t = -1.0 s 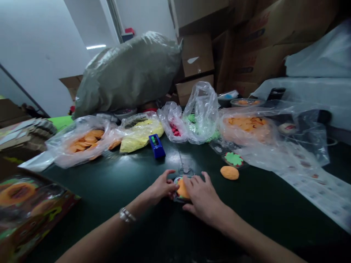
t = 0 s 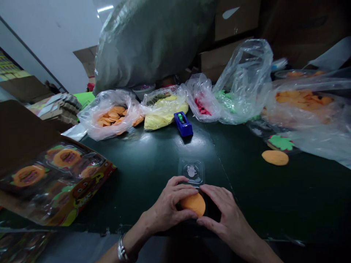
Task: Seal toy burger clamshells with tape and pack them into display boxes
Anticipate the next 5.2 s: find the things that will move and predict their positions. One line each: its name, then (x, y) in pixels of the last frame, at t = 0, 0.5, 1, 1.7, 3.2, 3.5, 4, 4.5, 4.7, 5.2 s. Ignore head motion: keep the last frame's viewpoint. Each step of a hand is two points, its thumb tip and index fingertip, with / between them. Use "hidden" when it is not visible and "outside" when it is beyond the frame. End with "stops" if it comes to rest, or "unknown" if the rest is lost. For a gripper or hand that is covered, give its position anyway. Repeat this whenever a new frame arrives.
clear clamshell with toy burger: (194, 206) (192, 204) (190, 204) (190, 203) (189, 204) (190, 202) (189, 202) (191, 199) (193, 200) (187, 201)
orange toy bun top: (193, 205) (193, 203) (191, 201) (191, 199) (189, 201) (190, 199) (189, 201) (185, 189) (187, 203) (188, 199)
left hand: (197, 218)/(200, 193) (184, 203)/(185, 186) (179, 196)/(185, 197) (189, 206)/(191, 190) (181, 168)/(186, 157) stops
right hand: (201, 216)/(199, 191) (204, 213)/(199, 198) (201, 203)/(196, 198) (198, 202)/(192, 198) (191, 198)/(188, 193) (193, 197)/(188, 188) (193, 196)/(190, 197) (193, 196)/(190, 196) (200, 209)/(196, 208) (186, 200)/(180, 192)

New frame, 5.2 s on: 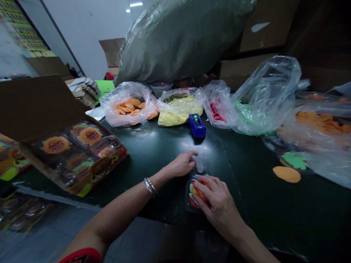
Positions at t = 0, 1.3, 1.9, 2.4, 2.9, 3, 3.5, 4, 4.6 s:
clear clamshell with toy burger: (197, 195) (199, 196) (203, 197) (202, 195) (198, 194) (197, 193) (196, 192) (194, 193) (195, 210)
orange toy bun top: (200, 192) (201, 194) (204, 195) (202, 194) (199, 193) (198, 193) (198, 191) (197, 192) (197, 211)
left hand: (194, 164)/(199, 156) (192, 158)/(197, 154) (199, 208)/(212, 207) (205, 208)/(205, 188) (198, 207)/(200, 177) (194, 187)/(194, 172) (191, 180)/(187, 182) (191, 180)/(189, 181) (187, 191)/(190, 193)
right hand: (197, 193)/(192, 186) (208, 211)/(212, 185) (207, 213)/(208, 180) (209, 205)/(198, 185) (206, 206)/(199, 186) (206, 206)/(200, 187) (207, 207)/(200, 190) (204, 208)/(197, 189) (206, 221)/(196, 192)

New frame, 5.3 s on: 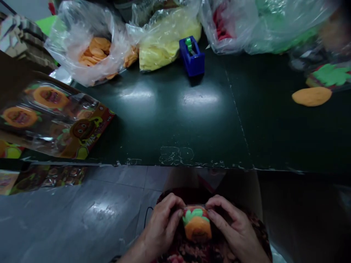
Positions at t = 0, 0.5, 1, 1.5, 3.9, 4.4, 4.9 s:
clear clamshell with toy burger: (197, 223) (193, 229) (195, 229) (187, 208) hidden hidden (171, 120)
orange toy bun top: (198, 229) (195, 235) (195, 232) (188, 211) hidden hidden (172, 121)
blue tape dispenser: (192, 56) (192, 56) (192, 56) (192, 56) (192, 56) (181, 62) (175, 60)
left hand: (180, 208)/(184, 213) (180, 216)/(185, 222) (195, 211)/(198, 217) (188, 191)/(185, 192) unknown
right hand: (209, 209)/(206, 211) (202, 210)/(202, 220) (203, 211)/(201, 218) (197, 195)/(197, 199) (194, 43)/(196, 45) (186, 42)/(190, 43) (186, 46)/(188, 48)

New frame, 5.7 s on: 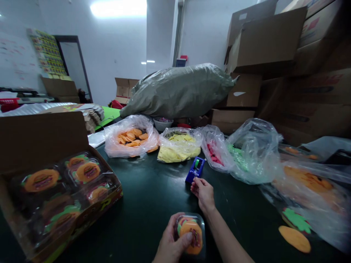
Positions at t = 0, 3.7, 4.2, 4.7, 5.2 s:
clear clamshell with toy burger: hidden (311, 220) (311, 220) (313, 219) (277, 251)
orange toy bun top: (295, 239) (295, 239) (289, 231) (300, 211) (253, 240)
right hand: (194, 177)/(192, 178) outside (331, 242)/(327, 242) (317, 219)/(315, 218) outside/(277, 246)

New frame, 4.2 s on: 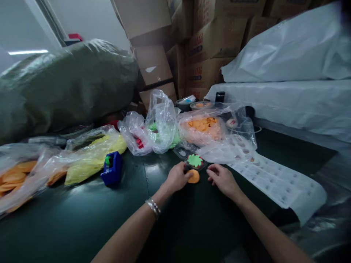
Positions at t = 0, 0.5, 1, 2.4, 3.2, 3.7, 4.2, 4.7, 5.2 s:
clear clamshell with toy burger: (195, 161) (197, 160) (165, 211) outside outside outside outside outside outside
orange toy bun top: (193, 176) (195, 157) (162, 208) outside outside outside outside outside outside
left hand: (191, 172)/(189, 167) (193, 157)/(194, 156) (164, 198)/(169, 195) outside outside outside (88, 244)/(93, 234) outside outside
right hand: (207, 169)/(206, 170) (203, 157)/(204, 156) (179, 211)/(173, 202) outside outside outside outside outside/(108, 258) outside

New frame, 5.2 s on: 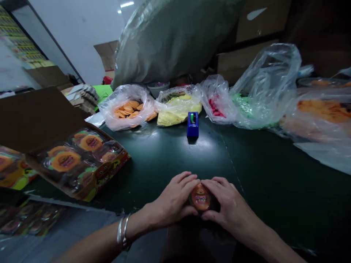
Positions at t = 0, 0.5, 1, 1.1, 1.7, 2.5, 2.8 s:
clear clamshell with toy burger: (200, 198) (203, 198) (197, 197) (198, 197) (199, 209) outside outside
orange toy bun top: (200, 198) (204, 199) (200, 196) (200, 196) (201, 212) outside outside
left hand: (201, 216)/(205, 190) (205, 211)/(204, 192) (192, 185)/(191, 176) (193, 183)/(193, 183) (195, 193)/(198, 194) outside outside
right hand: (207, 213)/(198, 185) (210, 212)/(199, 194) (208, 211)/(200, 191) (209, 211)/(199, 190) (206, 210)/(197, 194) outside outside

